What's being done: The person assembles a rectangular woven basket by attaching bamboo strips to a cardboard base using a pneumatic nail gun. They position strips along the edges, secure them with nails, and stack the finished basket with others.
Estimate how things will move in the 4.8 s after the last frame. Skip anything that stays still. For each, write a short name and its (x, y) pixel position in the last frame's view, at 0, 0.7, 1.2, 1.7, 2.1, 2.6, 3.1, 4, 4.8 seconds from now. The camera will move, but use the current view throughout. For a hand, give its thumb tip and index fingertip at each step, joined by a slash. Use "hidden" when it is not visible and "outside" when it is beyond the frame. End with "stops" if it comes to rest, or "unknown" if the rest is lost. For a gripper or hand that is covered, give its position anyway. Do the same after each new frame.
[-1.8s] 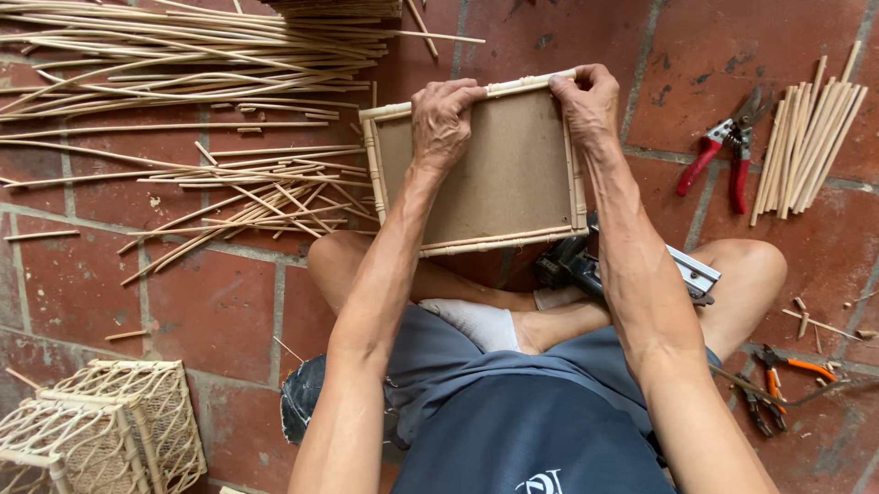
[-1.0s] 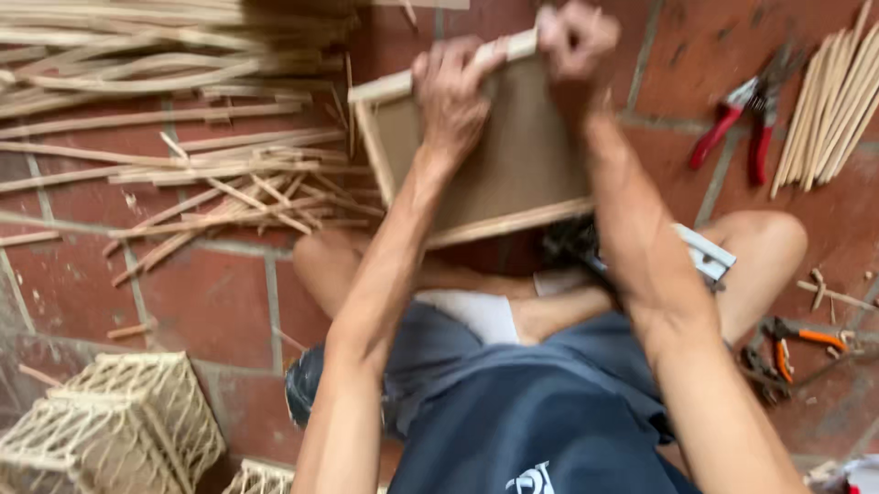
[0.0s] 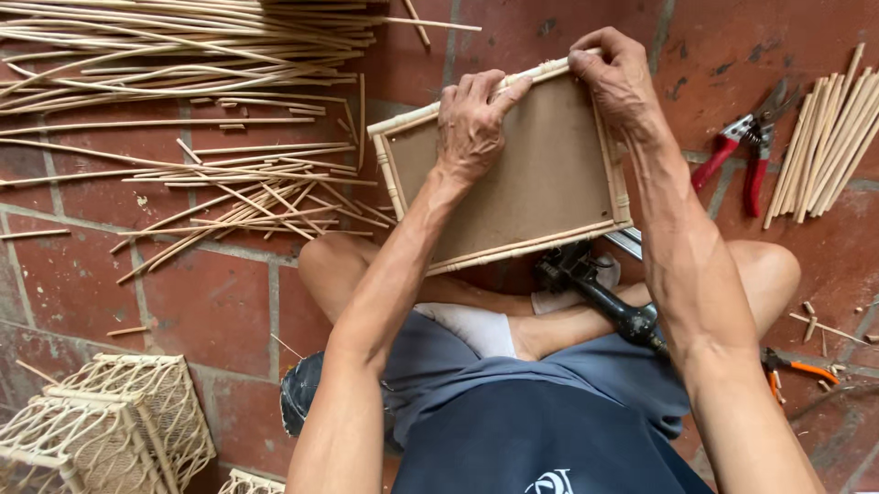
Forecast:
woven rattan basket with board base: (500, 167) (487, 174) (486, 173) (488, 158) (494, 153) (496, 153) (497, 156) (500, 160) (511, 153)
pneumatic nail gun: (604, 285) (604, 285) (604, 285) (604, 285) (604, 285) (657, 306) (652, 149) (617, 137) (569, 144)
left hand: (490, 99)/(522, 78) (490, 103)/(509, 80) (494, 103)/(519, 82) (502, 85)/(528, 65) (507, 88)/(536, 62) (508, 88)/(539, 60) (514, 89)/(538, 59) (515, 78)/(515, 75) (444, 97)/(469, 84)
right hand: (575, 54)/(576, 50) (547, 89)/(566, 45) (561, 69)/(561, 57) (552, 41)/(550, 26) (635, 218)/(641, 211) (641, 301)/(647, 297) (633, 160)/(620, 123) (599, 150)/(589, 127) (561, 158)/(541, 133)

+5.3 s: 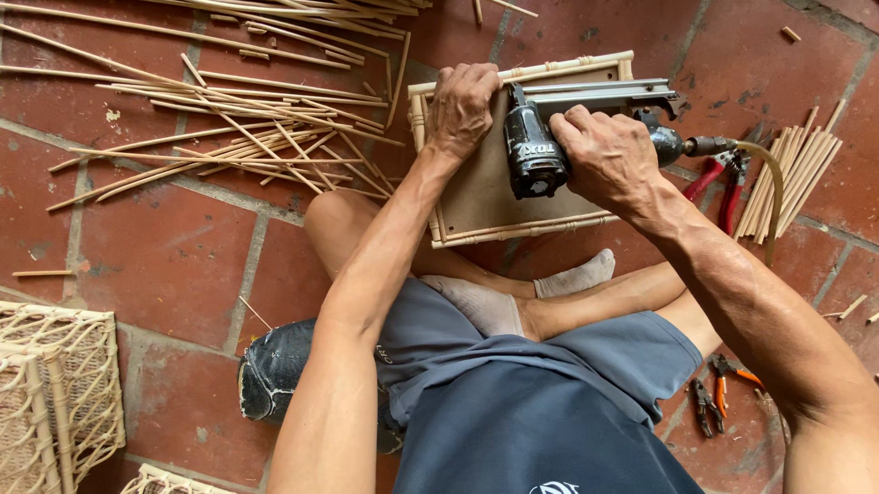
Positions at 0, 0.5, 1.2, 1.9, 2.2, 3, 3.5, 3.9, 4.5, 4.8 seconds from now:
woven rattan basket with board base: (526, 151) (535, 146) (537, 146) (537, 144) (533, 146) (547, 123) (539, 194) (536, 191) (551, 220) (540, 229)
pneumatic nail gun: (591, 134) (569, 140) (547, 139) (543, 173) (719, 224) (703, 250) (732, 265) stops
left hand: (489, 76)/(495, 87) (452, 64)/(437, 74) (454, 59)/(443, 76) (432, 49)/(439, 58) (391, 127)/(401, 134) (513, 221)/(523, 196) (490, 318)/(494, 311) (467, 226)/(474, 221) (479, 274)/(475, 249) (472, 285)/(466, 261)
right hand: (571, 154)/(559, 125) (562, 155)/(542, 124) (540, 148)/(527, 120) (535, 180)/(514, 147) (699, 231)/(705, 204) (647, 255)/(662, 229) (647, 248)/(605, 232) (635, 242)/(606, 229) (678, 271)/(643, 238) (659, 291)/(641, 245)

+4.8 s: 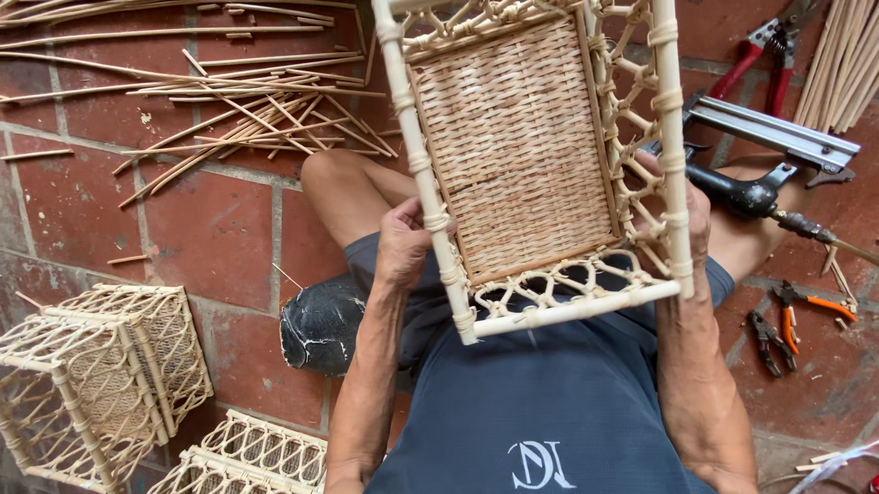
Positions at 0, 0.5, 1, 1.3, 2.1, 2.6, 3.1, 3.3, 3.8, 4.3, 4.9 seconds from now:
woven rattan basket with board base: (529, 158) (501, 160) (500, 154) (496, 143) (408, 142) (224, 103) outside outside outside outside (29, 426)
left hand: (453, 224)/(448, 201) (438, 227)/(426, 200) (438, 221)/(432, 201) (420, 220)/(414, 200) (349, 214)/(351, 201) (280, 210)/(260, 199) outside outside outside (37, 426)/outside (263, 296)/(259, 293)
right hand: (654, 204)/(642, 157) (675, 176)/(626, 157) (694, 185)/(629, 163) (619, 185)/(587, 125) (489, 108)/(470, 109) (514, 95)/(515, 95) (517, 97)/(523, 97) (518, 99)/(524, 100) (528, 100)/(533, 101) stops

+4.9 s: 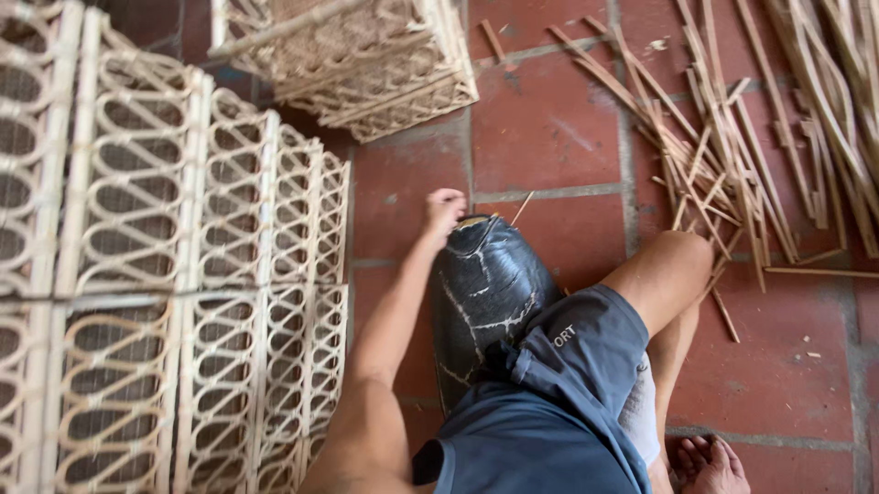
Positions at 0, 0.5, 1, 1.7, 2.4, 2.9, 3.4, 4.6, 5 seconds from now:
woven rattan basket with board base: (330, 27) (330, 27) (330, 27) (341, 58) (336, 59) (345, 71) stops
rectangular rattan basket frame: hidden hidden hidden hidden hidden outside hidden (852, 472) (856, 489)
woven rattan basket: (378, 71) (378, 71) (376, 66) (381, 90) (386, 115) (479, 206) stops
woven rattan basket: (415, 99) (415, 99) (415, 99) (417, 118) (416, 139) (463, 190) stops
left hand: (466, 198)/(468, 193) (449, 150)/(452, 146) (395, 66)/(421, 82) (411, 87)/(425, 97) (398, 111)/(422, 109) (703, 355)/(697, 368) outside (803, 403)/(798, 381) (819, 325)/(843, 340)
right hand: (722, 432)/(717, 427) (722, 424)/(710, 418) (731, 435)/(718, 427) (723, 425)/(713, 419) (722, 426)/(712, 419) (769, 490)/(748, 481) unknown

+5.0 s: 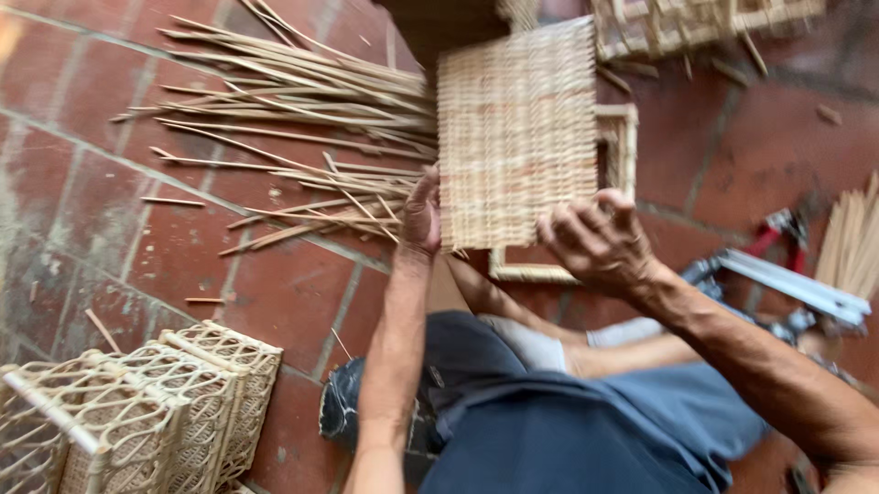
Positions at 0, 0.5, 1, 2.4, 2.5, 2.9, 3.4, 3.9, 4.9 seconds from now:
woven-faced base board: (518, 137) (599, 204) (569, 207) (560, 197) (559, 198) (559, 196) (560, 199) stops
left hand: (433, 189)/(460, 173) (513, 250)/(513, 220) (506, 211)/(497, 191) (505, 208)/(492, 183) (505, 214)/(492, 186) (504, 208)/(495, 187) (501, 213)/(490, 193) (506, 228)/(498, 197) (551, 218)/(527, 185)
right hand: (551, 239)/(549, 222) (653, 250)/(656, 235) (623, 199)/(625, 186) (618, 203)/(631, 181) (618, 204)/(634, 181) (614, 209)/(618, 192) (616, 227)/(615, 196) (622, 233)/(619, 194) (617, 233)/(626, 198)

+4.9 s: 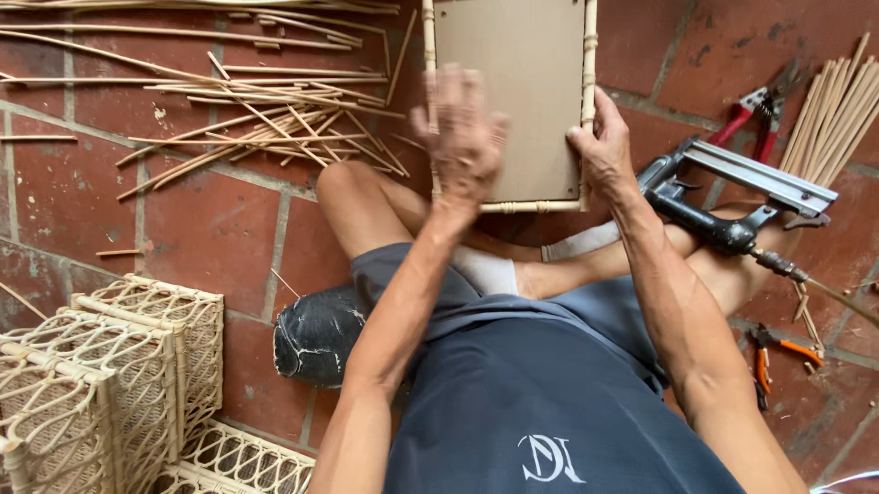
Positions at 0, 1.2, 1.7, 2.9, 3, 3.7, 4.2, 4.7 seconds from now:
small black pliers: (748, 380) (748, 380) (748, 380) (748, 380) (748, 380) (748, 380) (739, 399) (704, 390)
left hand: (497, 116)/(466, 75) (538, 78)/(519, 39) (535, 80)/(524, 44) (529, 83)/(521, 45) (528, 78)/(520, 44) (532, 88)/(522, 54) (505, 96)/(498, 63) (509, 93)/(498, 58)
right hand: (575, 128)/(586, 82) (586, 50)/(571, 85) outside outside outside (611, 72)/(605, 66) (742, 409)/(750, 409) (676, 391)/(716, 392)

